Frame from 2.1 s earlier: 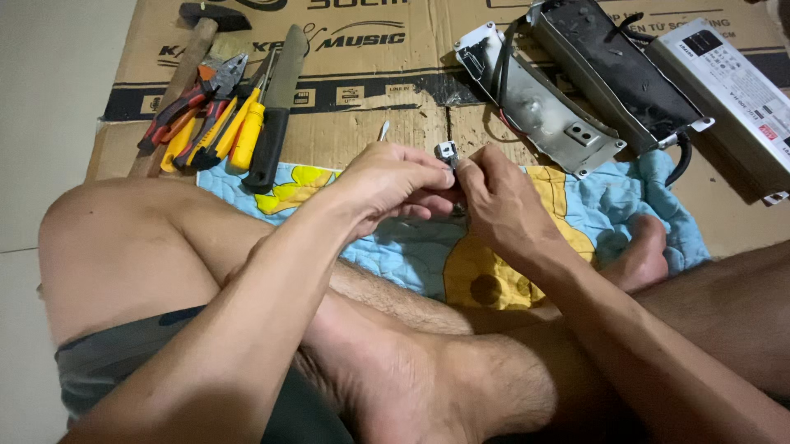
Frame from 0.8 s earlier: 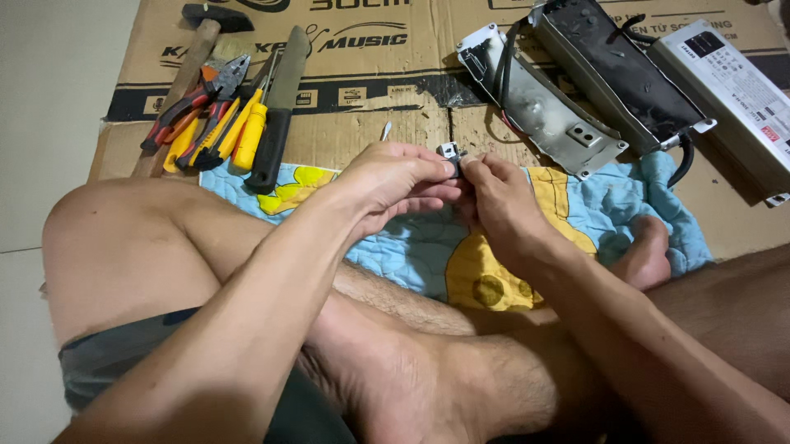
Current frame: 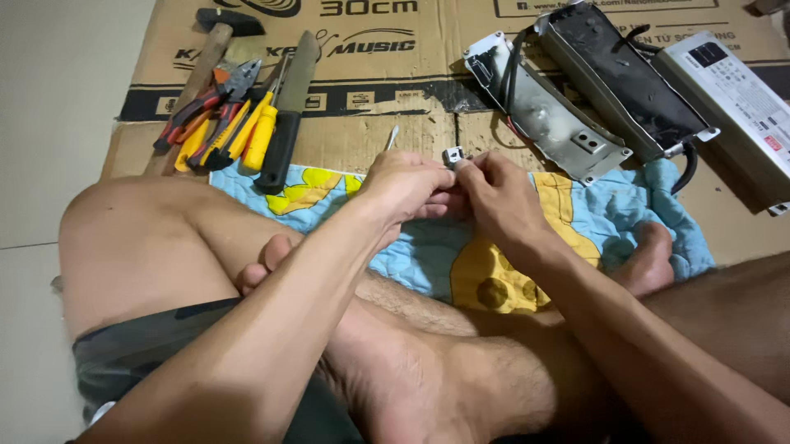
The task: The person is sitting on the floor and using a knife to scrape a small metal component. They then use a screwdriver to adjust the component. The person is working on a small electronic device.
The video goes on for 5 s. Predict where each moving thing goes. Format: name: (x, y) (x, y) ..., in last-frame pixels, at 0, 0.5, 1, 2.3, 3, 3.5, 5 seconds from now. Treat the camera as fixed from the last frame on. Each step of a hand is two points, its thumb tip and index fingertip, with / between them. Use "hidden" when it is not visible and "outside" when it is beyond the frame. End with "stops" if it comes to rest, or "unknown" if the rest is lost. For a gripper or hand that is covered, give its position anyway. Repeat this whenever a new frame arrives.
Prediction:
small black electronic component: (454, 174) (458, 171) (457, 166) (446, 191) (437, 196) (441, 198) (497, 182)
red and black pliers: (210, 102) (210, 102) (210, 102) (220, 85) (212, 100) (210, 96) (220, 108)
left hand: (460, 181)/(453, 178) (447, 180)/(449, 178) (455, 170)/(454, 170) (241, 112)/(225, 117) (237, 149)/(207, 139) (240, 120)/(215, 134) (480, 186)/(487, 172)
right hand: (452, 167)/(455, 182) (471, 161)/(460, 179) (483, 157)/(474, 163) (442, 182)/(443, 186) (437, 190)/(432, 192) (439, 191)/(436, 191) (497, 184)/(490, 187)

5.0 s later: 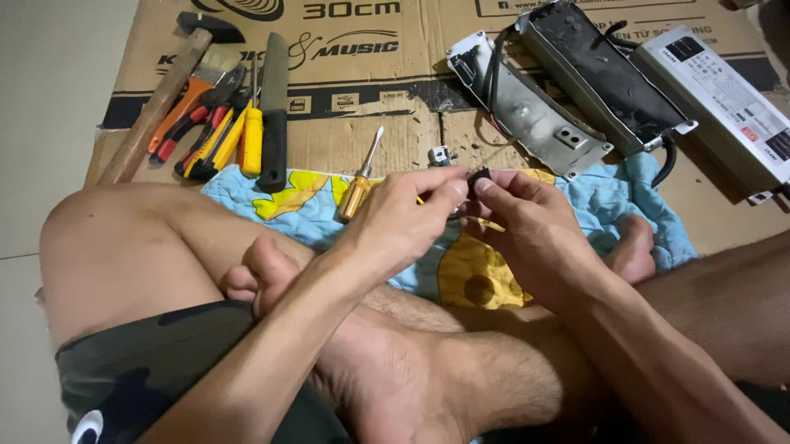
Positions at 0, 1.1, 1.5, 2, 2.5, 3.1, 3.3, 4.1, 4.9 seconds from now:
small black electronic component: (479, 180) (479, 172) (482, 173) (481, 175) (482, 176) (495, 175) (494, 172) (482, 176) (491, 179)
yellow-handled knife: (434, 203) (457, 183) (458, 188) (454, 197) (440, 180) (466, 202) (474, 199) (450, 198) (470, 194)
left hand: (459, 185)/(468, 171) (465, 182)/(475, 153) (472, 184)/(476, 153) (466, 180)/(476, 167) (456, 186)/(451, 159) (484, 195)/(482, 166) (487, 201)/(483, 165) (472, 191)/(467, 164) (487, 197)/(483, 171)
right hand: (478, 182)/(472, 185) (478, 177)/(477, 177) (478, 180)/(498, 176) (476, 181)/(496, 192) (473, 178)/(490, 179) (502, 168)/(486, 161) (491, 167)/(476, 152) (489, 174)/(479, 167) (494, 172)/(480, 158)

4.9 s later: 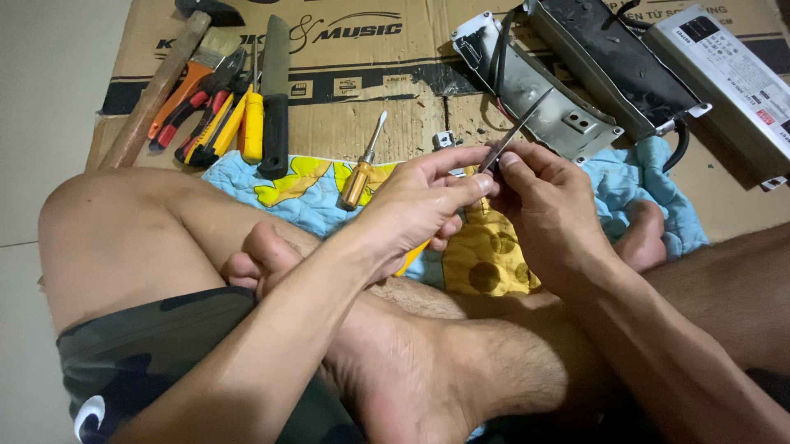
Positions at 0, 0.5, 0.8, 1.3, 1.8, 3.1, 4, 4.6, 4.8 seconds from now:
yellow-handled knife: (475, 179) (446, 177) (480, 184) (478, 180) (480, 186) (469, 188) (471, 187) (458, 198) (462, 202)
left hand: (493, 181)/(489, 156) (460, 178)/(458, 158) (494, 190)/(483, 164) (488, 184)/(485, 162) (494, 187)/(484, 160) (485, 154)/(494, 157) (480, 161)/(491, 157) (456, 175)/(468, 185) (459, 179)/(469, 188)
right hand: (499, 156)/(485, 142) (498, 165)/(485, 162) (500, 164)/(491, 158) (502, 165)/(488, 157) (503, 168)/(492, 164) (513, 158)/(499, 157) (509, 159)/(498, 155) (517, 160)/(514, 152) (514, 160)/(510, 152)

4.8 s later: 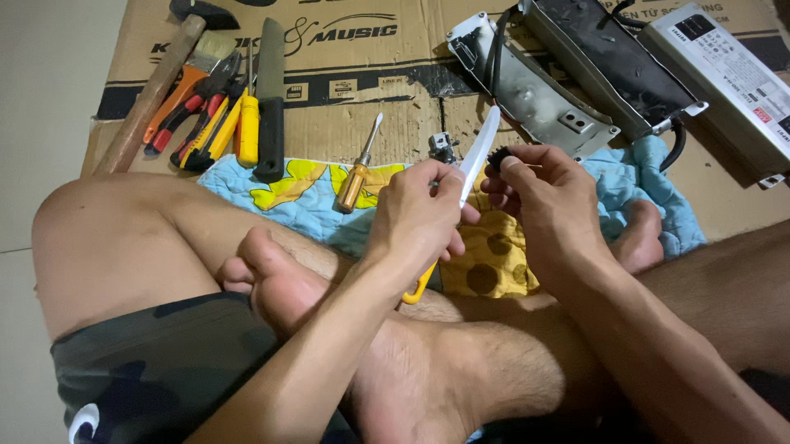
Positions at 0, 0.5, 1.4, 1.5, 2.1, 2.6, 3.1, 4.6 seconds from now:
small black electronic component: (499, 159) (497, 160) (494, 165) (494, 165) (497, 162) (495, 163) (490, 165) (480, 182)
yellow-handled knife: (458, 203) (458, 204) (456, 204) (457, 204) (459, 209) (461, 206) (454, 203) (451, 219)
left hand: (454, 180)/(464, 189) (455, 178)/(462, 189) (458, 185)/(468, 203) (456, 183)/(461, 194) (462, 185)/(476, 203) (461, 176)/(474, 195) (457, 178)/(457, 190) (460, 194)/(470, 218)
right hand: (510, 160)/(506, 152) (508, 163)/(502, 154) (503, 165)/(499, 160) (505, 167)/(503, 158) (507, 164)/(504, 156) (507, 163)/(504, 158) (499, 168)/(497, 161) (487, 184)/(486, 176)

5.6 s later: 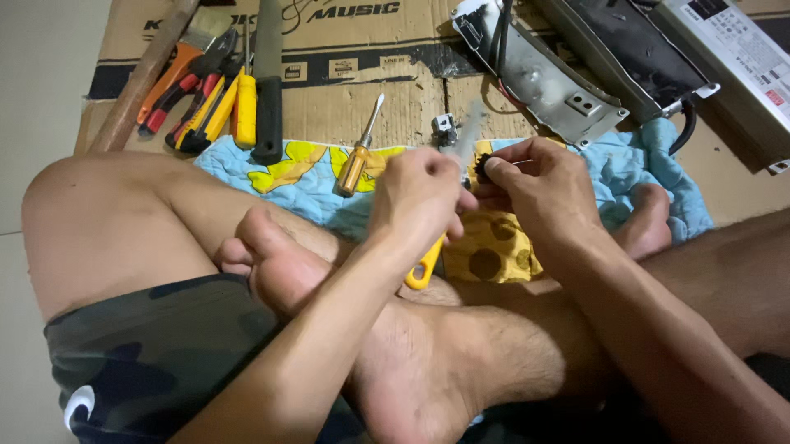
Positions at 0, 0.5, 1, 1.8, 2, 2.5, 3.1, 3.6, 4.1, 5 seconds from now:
yellow-handled knife: (451, 191) (442, 167) (421, 180) (499, 172) (575, 171) (620, 169) (624, 75) (588, 54) (595, 59) (560, 115)
left hand: (456, 158)/(475, 189) (459, 142)/(453, 168) (476, 154)/(462, 169) (553, 122)/(546, 156) (625, 125)/(627, 156) (672, 130)/(680, 158) (670, 10)/(674, 46) outside/(642, 34) (650, 7)/(642, 39) (607, 78)/(600, 101)
right hand: (492, 160)/(492, 156) (492, 151)/(489, 152) (478, 151)/(471, 158) (581, 99)/(575, 99) (674, 94)/(673, 58) outside outside outside outside outside

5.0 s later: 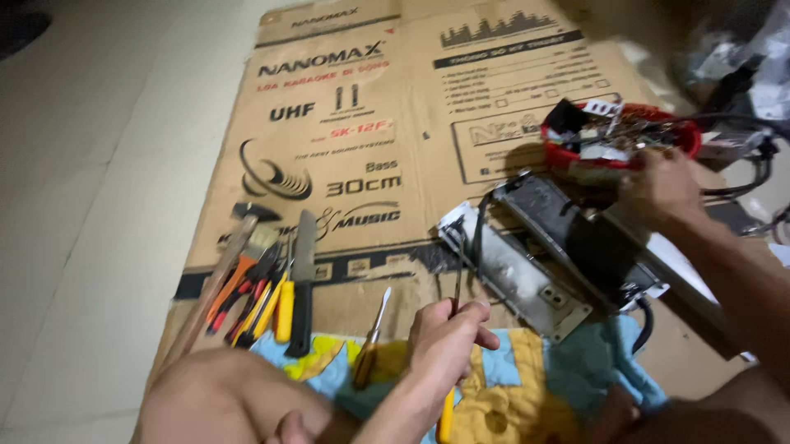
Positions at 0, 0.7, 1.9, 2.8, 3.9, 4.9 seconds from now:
yellow-handled knife: (452, 339) (406, 407) (375, 338) (313, 364) (320, 373) (324, 375)
small metal bracket strip: (375, 355) (375, 355) (375, 355) (425, 362) (426, 362) (406, 363)
red basket of scrap wire: (620, 143) (673, 136) (569, 192) stops
left hand: (482, 310)/(481, 325) (405, 336)/(435, 363) (382, 326)/(387, 332) (363, 356)/(341, 358) (373, 365)/(352, 361) (382, 361)/(358, 361)
right hand: (628, 177)/(637, 169) (693, 150)/(759, 109) (414, 370)/(440, 344) (444, 373)/(453, 344) (443, 369)/(454, 346) (431, 375)/(418, 354)

